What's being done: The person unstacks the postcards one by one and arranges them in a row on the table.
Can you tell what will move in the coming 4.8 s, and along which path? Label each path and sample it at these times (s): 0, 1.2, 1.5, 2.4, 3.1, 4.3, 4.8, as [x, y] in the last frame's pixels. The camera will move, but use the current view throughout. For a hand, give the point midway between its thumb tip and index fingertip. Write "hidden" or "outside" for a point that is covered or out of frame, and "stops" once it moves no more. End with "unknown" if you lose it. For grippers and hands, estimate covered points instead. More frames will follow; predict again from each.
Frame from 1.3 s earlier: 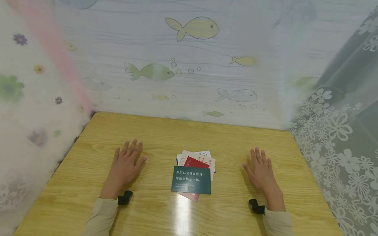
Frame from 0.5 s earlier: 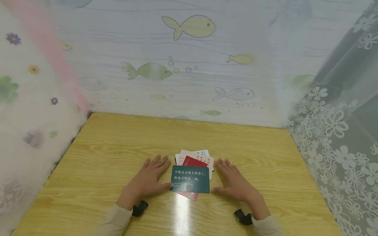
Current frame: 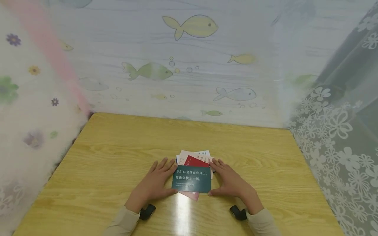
dark green postcard: [191, 179] [194, 168] [194, 168] [194, 168] [193, 170] [194, 165] [197, 167]
left hand: [176, 176] [179, 167] stops
right hand: [207, 177] [209, 169] [209, 169] [209, 169] [208, 170] [212, 166] [214, 169]

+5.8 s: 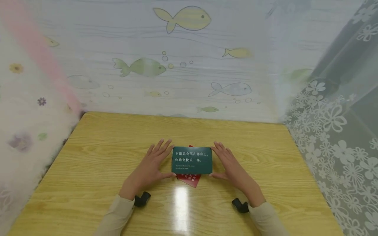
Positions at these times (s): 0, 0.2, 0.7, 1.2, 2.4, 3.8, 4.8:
dark green postcard: [192, 160] [190, 157] [185, 147] [181, 139] [177, 130] stops
red postcard: [190, 179] [190, 179] [190, 179] [190, 179] [190, 179] [190, 179] [192, 167]
left hand: [173, 160] [171, 156] [167, 148] [163, 140] [162, 129] [162, 130] [181, 172]
right hand: [209, 161] [207, 158] [200, 149] [195, 139] [191, 131] [190, 131] [190, 160]

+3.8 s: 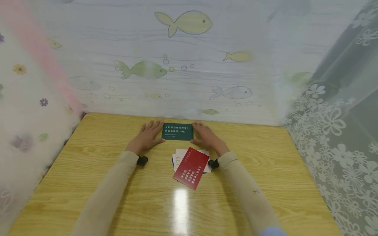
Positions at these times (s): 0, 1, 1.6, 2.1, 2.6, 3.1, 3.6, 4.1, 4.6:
left hand: [162, 131] [181, 174] [180, 185] [177, 185] [170, 176] stops
right hand: [190, 132] [190, 161] [197, 177] [197, 186] [204, 182] [204, 175] stops

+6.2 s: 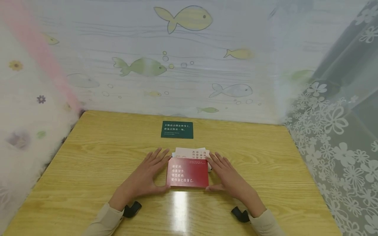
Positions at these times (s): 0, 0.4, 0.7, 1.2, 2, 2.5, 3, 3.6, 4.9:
red postcard: [188, 172] [188, 172] [189, 171] [191, 169] [196, 164] [199, 161] [202, 156] [205, 149] [209, 132]
left hand: [169, 171] [170, 170] [170, 170] [173, 169] [178, 163] [181, 159] [185, 153] [188, 147] [195, 131]
right hand: [204, 173] [205, 173] [206, 171] [208, 170] [212, 165] [215, 162] [217, 158] [219, 151] [221, 133]

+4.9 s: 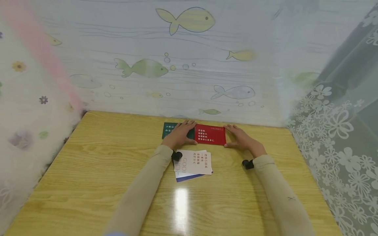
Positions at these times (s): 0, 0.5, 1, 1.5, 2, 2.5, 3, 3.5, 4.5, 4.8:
left hand: [196, 133] [195, 132] [195, 133] [195, 133] [195, 132] [195, 134] [184, 154] [177, 160] [178, 160] unknown

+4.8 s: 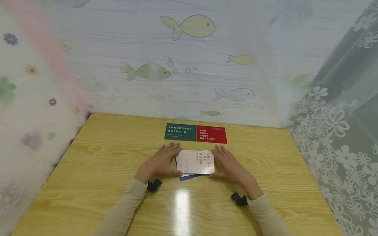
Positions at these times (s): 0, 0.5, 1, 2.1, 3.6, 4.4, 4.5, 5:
pale pink Good Luck postcard: [196, 162] [195, 162] [196, 164] [204, 173] [225, 166] [235, 159] [236, 157] [239, 147]
right hand: [209, 163] [209, 164] [211, 167] [219, 174] [240, 169] [248, 162] [249, 160] [251, 149]

